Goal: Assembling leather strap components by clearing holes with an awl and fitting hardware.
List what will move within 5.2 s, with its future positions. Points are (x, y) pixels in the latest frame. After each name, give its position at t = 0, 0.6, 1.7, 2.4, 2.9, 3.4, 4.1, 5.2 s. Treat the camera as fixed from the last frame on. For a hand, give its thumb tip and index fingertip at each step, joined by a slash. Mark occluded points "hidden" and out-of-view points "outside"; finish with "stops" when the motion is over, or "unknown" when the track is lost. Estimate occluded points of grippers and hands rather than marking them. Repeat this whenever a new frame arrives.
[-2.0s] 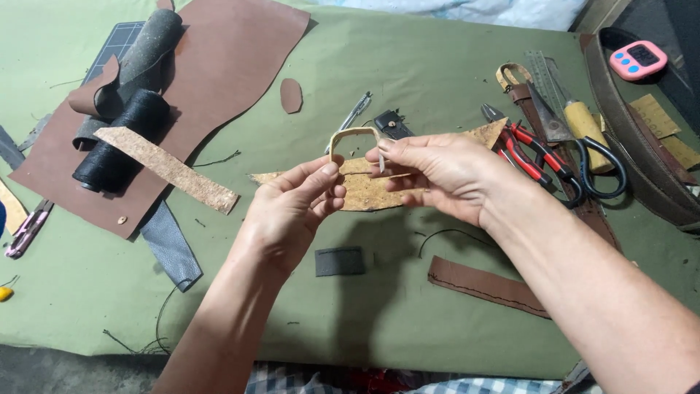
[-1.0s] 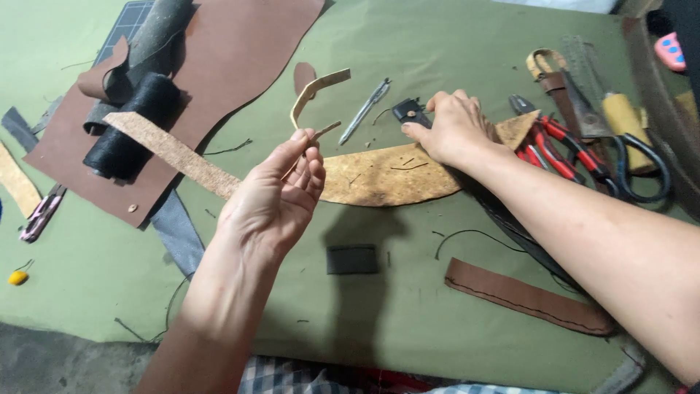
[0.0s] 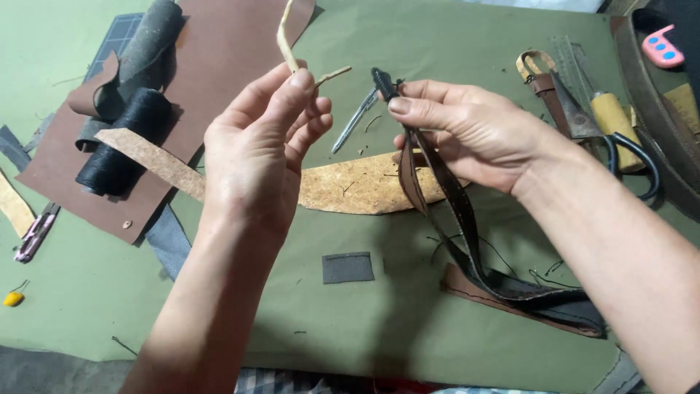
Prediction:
U-shaped tan buckle frame: (287, 49) (293, 58) (316, 215) stops
black stitched leather strap: (459, 224) (459, 245) (458, 253) (423, 236) (422, 237) (421, 237) (420, 229) (422, 230)
left hand: (307, 79)/(308, 67) (319, 90)/(322, 70) (334, 111)/(346, 122) (335, 94)/(335, 103) (340, 99)/(334, 108) (344, 99)/(334, 107) (344, 78)/(345, 90) (367, 91)/(364, 109)
right hand: (395, 110)/(391, 101) (390, 123)/(383, 101) (363, 132)/(398, 86) (373, 104)/(371, 62) (378, 104)/(379, 70) (382, 106)/(377, 68) (392, 76)/(378, 73) (395, 82)/(393, 104)

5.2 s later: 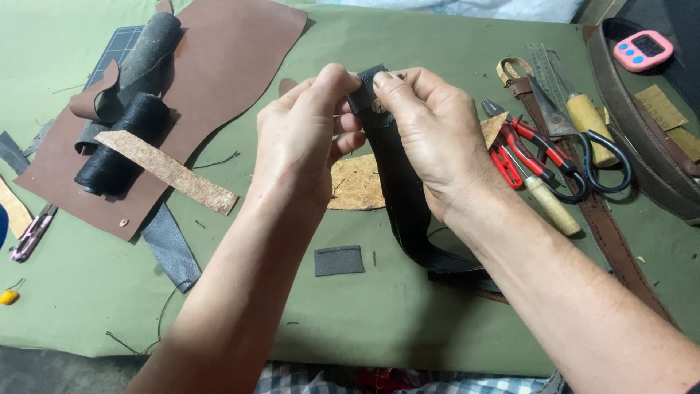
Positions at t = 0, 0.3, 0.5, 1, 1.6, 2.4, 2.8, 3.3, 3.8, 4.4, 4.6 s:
black stitched leather strap: (407, 213) (413, 216) (426, 216) (470, 210) (450, 216) (408, 217) (416, 231) (413, 251) (411, 251) (409, 258) (407, 259)
left hand: (352, 82)/(350, 98) (364, 90)/(356, 105) (386, 88)/(375, 106) (458, 89)/(457, 100) (438, 110)/(435, 121) (371, 90)/(377, 82) (366, 84)/(374, 95) (347, 121)/(359, 106) (320, 143)/(349, 112) (318, 142)/(345, 126) (316, 141)/(341, 130)
right hand: (379, 76)/(377, 97) (388, 84)/(386, 105) (410, 83)/(409, 109) (475, 83)/(470, 83) (451, 107)/(449, 114) (405, 74)/(405, 91) (403, 76)/(392, 95) (374, 112)/(377, 139) (353, 119)/(351, 139) (353, 128)/(355, 153) (351, 131)/(353, 156)

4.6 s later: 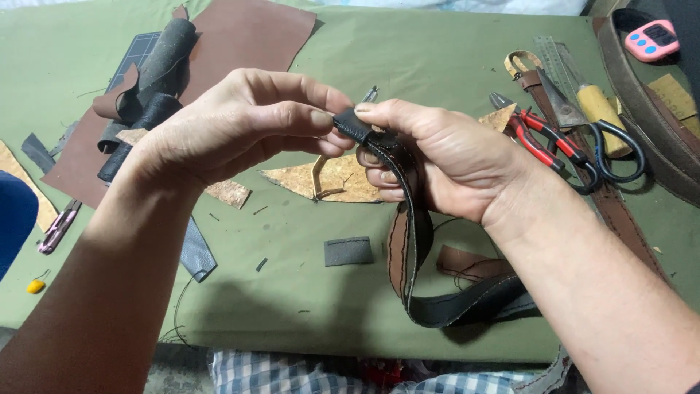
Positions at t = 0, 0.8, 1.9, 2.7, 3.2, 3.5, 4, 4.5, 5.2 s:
U-shaped tan buckle frame: (317, 173) (317, 173) (317, 173) (317, 173) (323, 156) (316, 162) (306, 180) (313, 200) (340, 176)
black stitched leather strap: (413, 235) (413, 242) (385, 233) (411, 231) (410, 239) (404, 241) (398, 244) (396, 241) (401, 235)
left hand: (324, 119)/(347, 111) (326, 131)/(345, 125) (345, 102)/(364, 85) (275, 150)/(279, 149) (317, 187)/(325, 185) (322, 193)/(326, 191) (324, 135)/(325, 144) (349, 136)/(349, 152) (370, 112)/(367, 123)
right hand: (357, 110)/(360, 135) (351, 117)/(340, 147) (374, 95)/(361, 101) (432, 96)/(427, 115) (413, 120)/(412, 143) (401, 127)/(399, 148) (392, 127)/(390, 148) (357, 121)/(383, 132) (411, 83)/(388, 122)

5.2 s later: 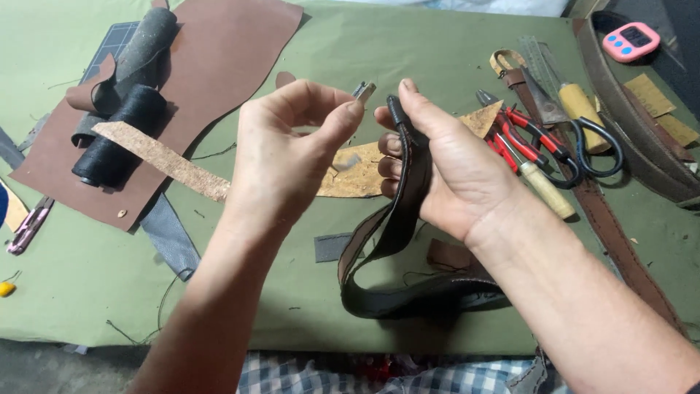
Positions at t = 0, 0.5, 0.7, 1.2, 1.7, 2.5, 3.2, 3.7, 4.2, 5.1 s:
U-shaped tan buckle frame: (340, 164) (327, 140) (327, 144) (324, 147) (325, 146) (321, 172) (321, 175) (314, 170) (320, 178) (322, 177)
black stitched leather strap: (394, 230) (387, 236) (386, 236) (390, 238) (390, 239) (401, 243) (397, 246) stops
left hand: (363, 104)/(359, 115) (358, 123)/(362, 120) (359, 127)/(361, 126) (354, 129)/(358, 133) (359, 127)/(356, 128) (341, 128)/(339, 150) (349, 140)/(348, 151) (351, 151)/(348, 144) (347, 129)/(355, 139) (351, 134)/(357, 128)
right hand: (403, 76)/(380, 116) (393, 92)/(374, 125) (391, 94)/(375, 126) (387, 95)/(374, 132) (395, 89)/(380, 130) (384, 105)/(362, 149) (383, 109)/(370, 155) (377, 114)/(372, 149) (382, 105)/(367, 142) (384, 108)/(370, 144)

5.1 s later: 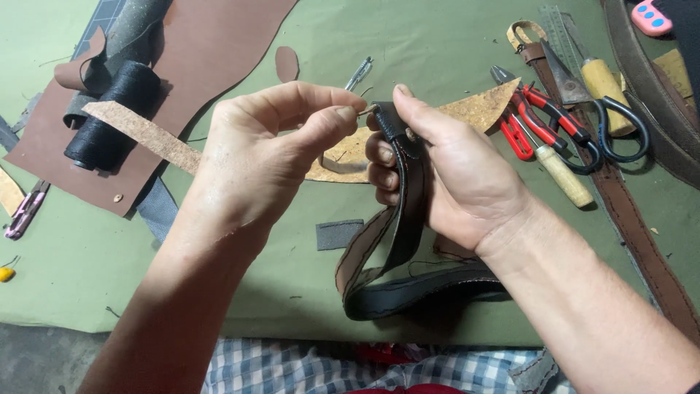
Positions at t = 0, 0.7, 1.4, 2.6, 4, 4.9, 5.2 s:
U-shaped tan buckle frame: (325, 162) (326, 172) (301, 149) (361, 131) (339, 184) (349, 188) (352, 191)
black stitched leather strap: (402, 235) (411, 236) (419, 241) (415, 254) (418, 275) (424, 257) (427, 254)
left hand: (356, 115)/(363, 108) (358, 118)/(356, 117) (352, 136)/(353, 134) (360, 142)/(358, 133) (361, 154)/(370, 144) (355, 153)/(348, 150) (363, 161)/(340, 147)
right hand: (393, 86)/(377, 126) (388, 89)/(371, 129) (371, 106)/(380, 146) (383, 101)/(391, 134) (383, 118)/(393, 145) (382, 118)/(392, 157) (382, 125)/(394, 165)

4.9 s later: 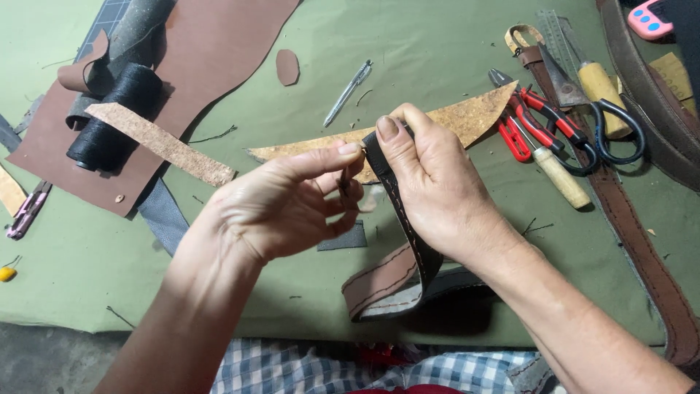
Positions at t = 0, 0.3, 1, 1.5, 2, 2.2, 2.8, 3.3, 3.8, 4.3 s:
U-shaped tan buckle frame: (350, 188) (353, 192) (360, 200) (354, 187) (366, 203) (358, 201) (371, 199) (352, 188) (365, 201) (357, 201)
black stitched leather strap: (424, 257) (427, 254) (431, 253) (423, 249) (420, 250) (421, 249) (421, 244) (416, 240) stops
left hand: (356, 154)/(349, 151) (364, 162)/(341, 148) (352, 157)/(353, 158) (368, 148)/(366, 141) (366, 149)/(364, 159) (363, 152)/(370, 158) (373, 144)/(376, 152) (350, 142)/(345, 146) (358, 149)/(350, 165) (355, 145)/(358, 156)
right hand: (383, 120)/(393, 158) (383, 126)/(395, 166) (375, 124)/(381, 158) (400, 112)/(386, 150) (399, 116)/(412, 165) (398, 117)/(397, 164) (401, 122)/(368, 155) (382, 135)/(394, 115) (383, 136)/(398, 122) (384, 136)/(397, 124)

